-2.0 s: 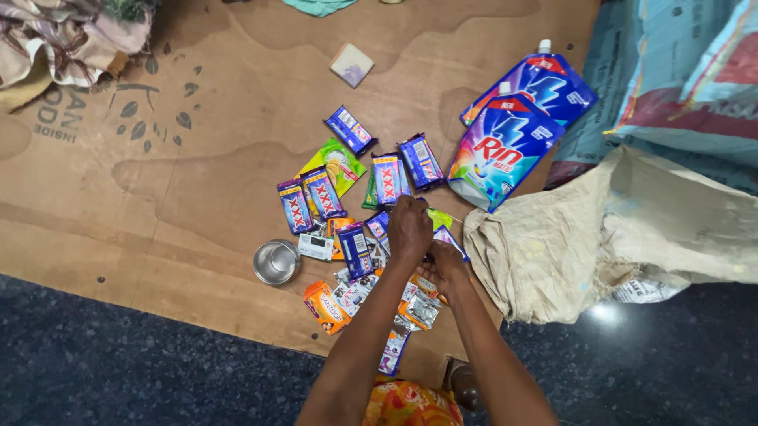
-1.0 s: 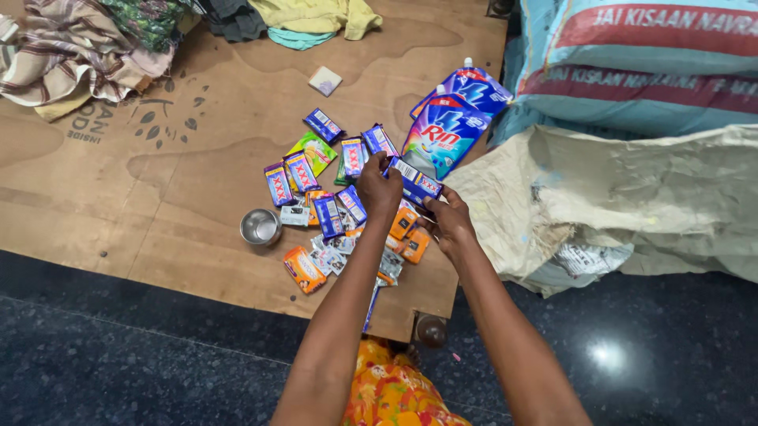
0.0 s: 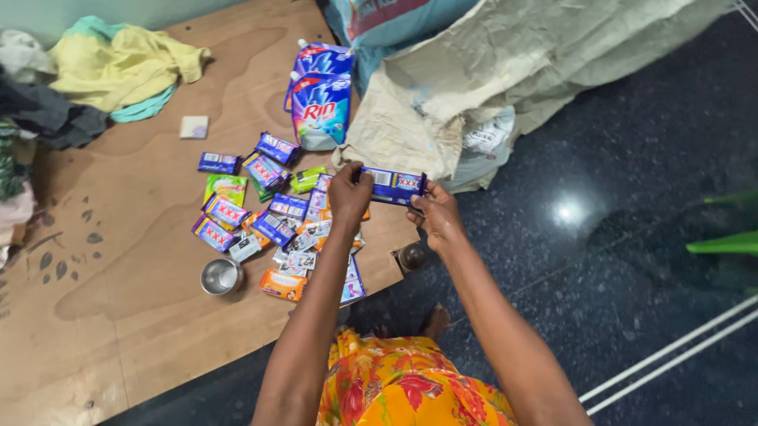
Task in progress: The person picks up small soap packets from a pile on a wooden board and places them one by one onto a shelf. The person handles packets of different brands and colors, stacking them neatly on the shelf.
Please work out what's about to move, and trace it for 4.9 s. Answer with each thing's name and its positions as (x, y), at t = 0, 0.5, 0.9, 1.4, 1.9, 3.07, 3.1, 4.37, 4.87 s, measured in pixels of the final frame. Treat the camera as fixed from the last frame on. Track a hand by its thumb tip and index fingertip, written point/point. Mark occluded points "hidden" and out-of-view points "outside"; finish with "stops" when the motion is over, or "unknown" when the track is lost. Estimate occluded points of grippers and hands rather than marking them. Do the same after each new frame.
blue XXX soap packet: (393, 187) (496, 202) (616, 225) outside outside hidden hidden hidden hidden
left hand: (368, 174)/(362, 164) (470, 179)/(477, 169) (592, 193)/(597, 188) outside outside unknown
right hand: (412, 197)/(415, 184) (511, 223)/(522, 204) (643, 252)/(656, 240) outside outside unknown

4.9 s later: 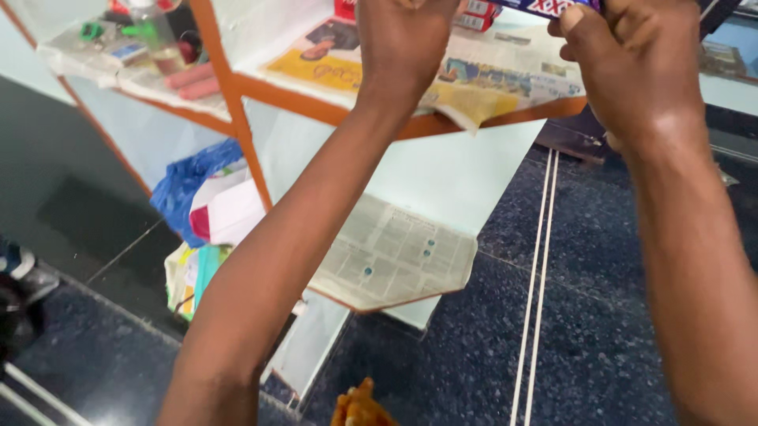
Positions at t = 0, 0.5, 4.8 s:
right hand: (565, 12)/(557, 11) outside (464, 37)/(467, 52)

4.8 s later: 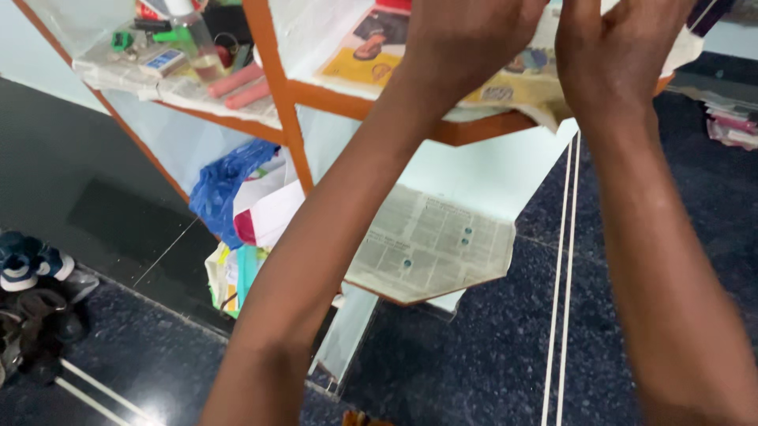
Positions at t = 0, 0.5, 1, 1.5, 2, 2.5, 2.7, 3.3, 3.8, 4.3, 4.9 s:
right hand: outside/(589, 3) (578, 75)/(583, 21) outside outside outside outside unknown

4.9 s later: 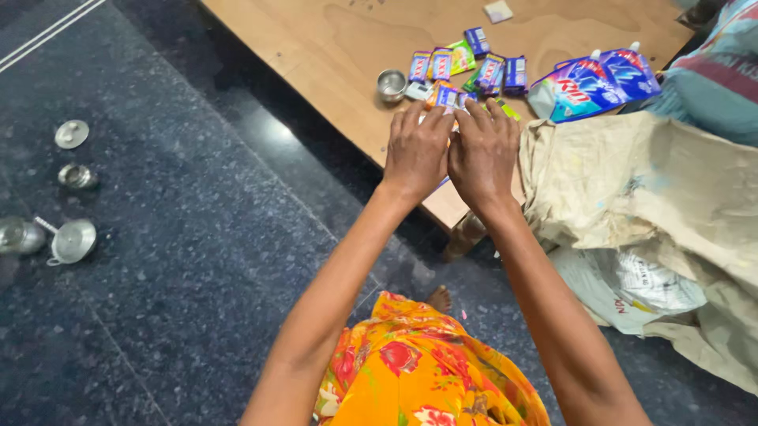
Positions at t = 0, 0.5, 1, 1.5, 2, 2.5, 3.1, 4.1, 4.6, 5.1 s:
blue XXX soap packet: (490, 73) (490, 73) (490, 73) (490, 73) (490, 73) (470, 87) (479, 83) (535, 111) (554, 137) (574, 166)
left hand: (447, 140)/(450, 114) (465, 82)/(469, 61) (470, 67)/(474, 60) (462, 89)/(463, 84) (465, 102)/(459, 90) (462, 111)/(458, 110) (469, 104)/(466, 101) (519, 106)/(521, 118) (534, 130)/(539, 137) (578, 162)/(579, 170)
right hand: (456, 138)/(457, 111) (475, 82)/(477, 58) (478, 69)/(481, 51) (467, 92)/(468, 84) (468, 88)/(474, 66) (476, 97)/(480, 77) (497, 91)/(499, 84) (556, 115)/(549, 125) (582, 144)/(575, 149) (608, 171)/(598, 173)

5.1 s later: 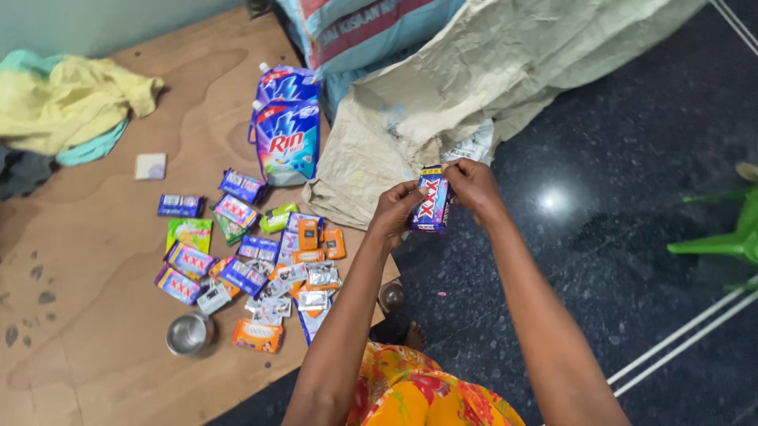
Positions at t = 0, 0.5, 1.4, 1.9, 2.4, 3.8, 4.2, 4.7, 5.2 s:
blue XXX soap packet: (431, 199) (473, 199) (659, 281) outside outside outside outside outside hidden
left hand: (424, 189)/(426, 186) (468, 194)/(468, 175) (652, 242)/(659, 254) outside outside outside outside outside unknown
right hand: (446, 168)/(440, 174) (498, 176)/(491, 176) (632, 317)/(664, 278) outside outside outside outside outside unknown

